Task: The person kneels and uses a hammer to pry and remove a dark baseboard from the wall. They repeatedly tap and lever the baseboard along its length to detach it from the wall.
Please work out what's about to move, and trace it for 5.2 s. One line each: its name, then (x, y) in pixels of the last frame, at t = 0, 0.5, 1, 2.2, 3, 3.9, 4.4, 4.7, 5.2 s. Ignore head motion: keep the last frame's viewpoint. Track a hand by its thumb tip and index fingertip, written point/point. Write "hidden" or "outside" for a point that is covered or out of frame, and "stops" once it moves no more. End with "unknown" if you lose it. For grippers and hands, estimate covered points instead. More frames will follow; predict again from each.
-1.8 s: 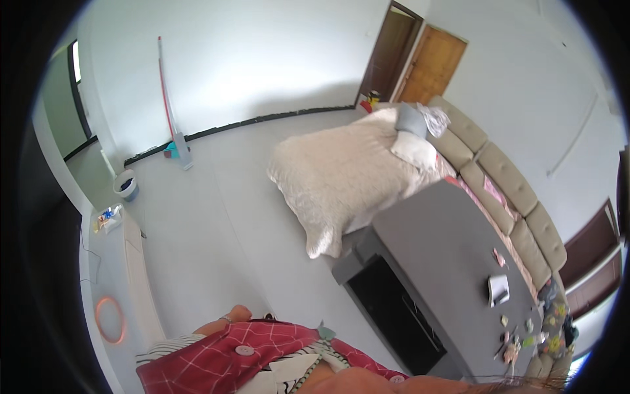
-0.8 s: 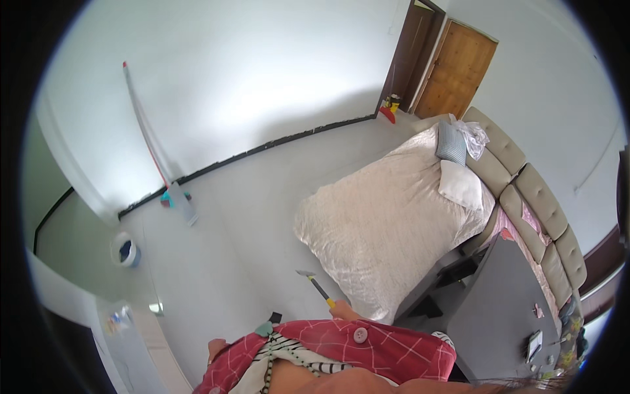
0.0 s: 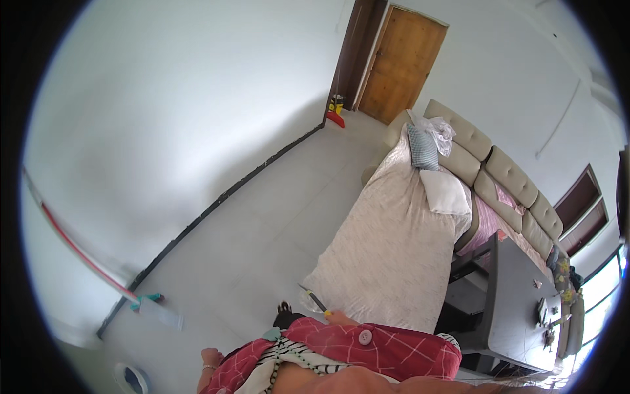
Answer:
scraper with black and yellow handle: (318, 302) (310, 233) (327, 203) (342, 124) (319, 137) (324, 130) stops
left hand: (228, 356)/(223, 359) (228, 253)/(224, 257) (251, 193)/(248, 193) (312, 121)/(312, 122) (331, 122)/(332, 122) (325, 120)/(326, 121) stops
right hand: (322, 316)/(326, 318) (312, 244)/(313, 251) (327, 210)/(331, 214) (341, 125)/(340, 128) (322, 140)/(318, 143) (324, 132)/(322, 136) (326, 130)/(322, 133) stops

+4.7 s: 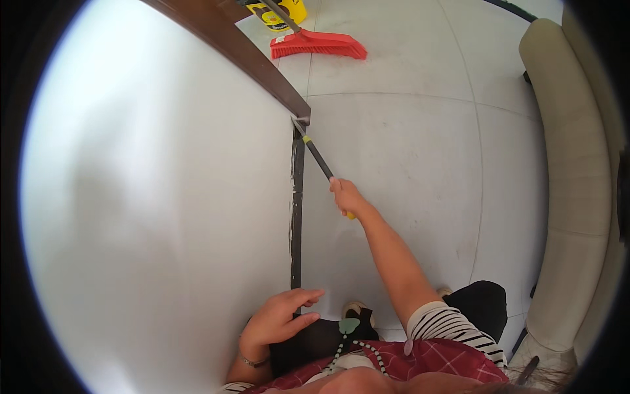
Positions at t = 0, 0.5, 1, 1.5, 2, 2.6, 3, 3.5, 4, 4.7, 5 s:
scraper with black and yellow handle: (324, 167) (324, 166) (324, 172) (327, 167) (322, 233) (323, 219) (321, 205) (321, 205) (329, 192) (321, 203) (314, 214)
left hand: (317, 316)/(321, 292) (315, 314)/(319, 291) (312, 314)/(315, 291) (312, 313)/(314, 290) (308, 311)/(313, 287) (306, 313)/(311, 289) (305, 313)/(308, 290) (303, 310)/(309, 284) stops
right hand: (333, 179)/(333, 193) (331, 178)/(330, 192) (330, 181)/(330, 195) (334, 177)/(333, 191) (334, 250)/(335, 261) (330, 230)/(335, 245) (329, 219)/(334, 236) (328, 217)/(334, 232) (330, 205)/(329, 218) (329, 211)/(322, 216) (318, 220)/(313, 231)

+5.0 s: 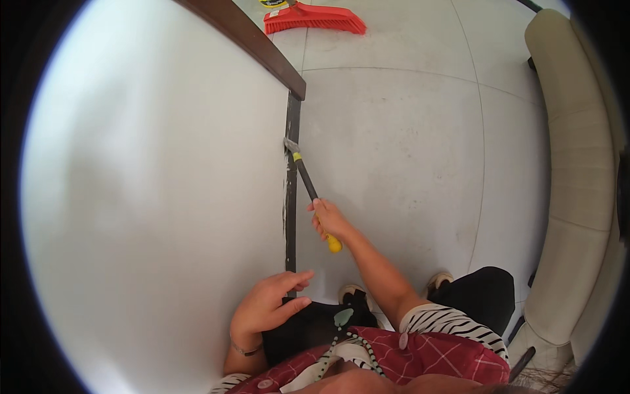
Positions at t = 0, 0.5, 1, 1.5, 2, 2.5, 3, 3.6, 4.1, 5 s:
scraper with black and yellow handle: (312, 193) (318, 183) (323, 197) (322, 187) (317, 220) (316, 222) (317, 191) (312, 219) (318, 209) (318, 198)
right hand: (316, 200)/(311, 211) (321, 188)/(321, 202) (325, 202)/(326, 215) (324, 193)/(325, 207) (319, 232)/(323, 244) (318, 232)/(322, 242) (318, 205)/(320, 220) (310, 224)/(314, 235) (318, 219)/(322, 232) (317, 204)/(319, 217)

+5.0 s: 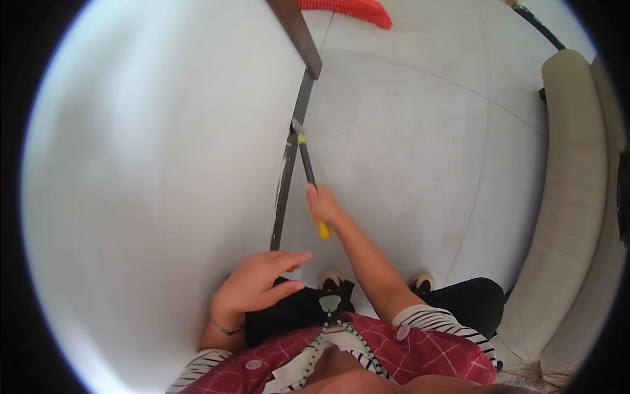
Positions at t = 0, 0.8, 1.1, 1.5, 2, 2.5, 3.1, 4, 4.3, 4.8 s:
scraper with black and yellow handle: (310, 177) (310, 187) (305, 193) (303, 199) (310, 186) (313, 179) (364, 121) (381, 101) (373, 98) (344, 111)
left hand: (301, 286)/(311, 257) (296, 285)/(306, 257) (296, 283)/(303, 256) (293, 285)/(301, 256) (297, 283)/(307, 255) (296, 288)/(302, 265) (284, 220)/(282, 207) (261, 208)/(260, 205) (283, 218)/(276, 215) (454, 288)/(429, 293)
right hand: (309, 183)/(308, 197) (308, 194)/(311, 207) (303, 201)/(305, 214) (304, 206)/(306, 219) (309, 194)/(311, 208) (313, 185)/(314, 198) (377, 138)/(398, 140) (390, 103)/(396, 95) (385, 93)/(378, 86) (354, 105)/(357, 99)

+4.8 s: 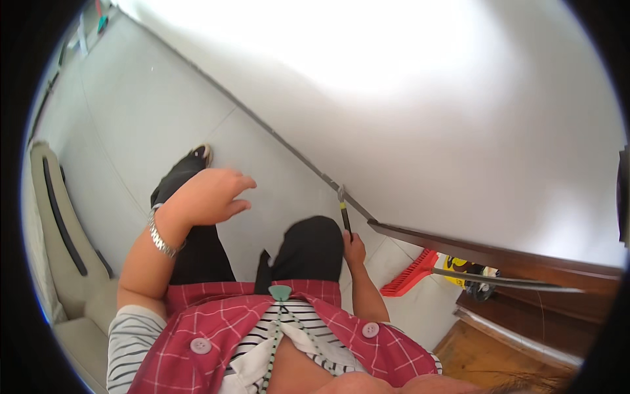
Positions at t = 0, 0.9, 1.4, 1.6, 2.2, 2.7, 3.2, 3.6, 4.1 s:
scraper with black and yellow handle: (346, 224) (339, 193) (328, 181) (351, 210) (355, 214) (346, 203) (351, 206) (349, 194) (332, 172)
left hand: (244, 204)/(250, 188) (197, 259)/(206, 219) (186, 285)/(192, 236) (180, 273)/(182, 230) (198, 266)/(209, 214) (176, 299)/(179, 240) (181, 293)/(187, 226) (168, 308)/(168, 240) (170, 317)/(160, 246)
right hand: (347, 232)/(349, 238) (338, 198)/(345, 207) (327, 186)/(333, 197) (347, 215)/(351, 224) (352, 221)/(355, 231) (344, 210)/(348, 221) (350, 211)/(355, 222) (346, 201)/(351, 213) (333, 180)/(340, 192)

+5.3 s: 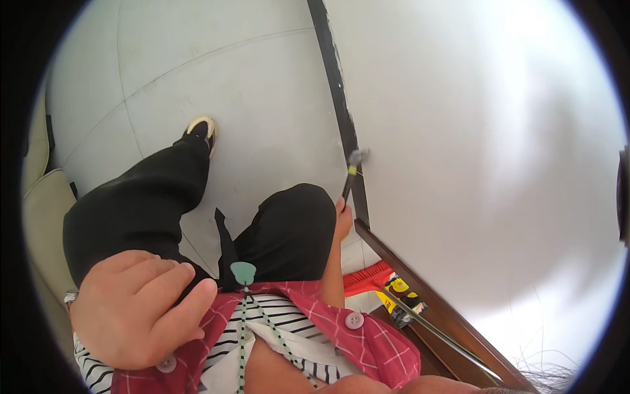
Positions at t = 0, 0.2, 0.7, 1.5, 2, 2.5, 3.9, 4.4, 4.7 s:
scraper with black and yellow handle: (345, 192) (344, 172) (346, 158) (337, 125) (346, 122) (337, 155) (345, 154) (340, 140) (340, 150)
left hand: (200, 333)/(206, 290) (202, 336)/(209, 292) (201, 346)/(206, 308) (189, 368)/(192, 344) (210, 383)/(203, 351) (210, 109)/(227, 102) (202, 165)/(211, 161) (199, 163)/(207, 160) (195, 169)/(203, 165)
right hand: (342, 199)/(339, 208) (340, 177)/(339, 187) (341, 164)/(338, 174) (333, 135)/(330, 148) (341, 127)/(336, 140) (332, 162)/(326, 174) (340, 160)/(334, 169) (337, 146)/(331, 156) (335, 155)/(328, 165)

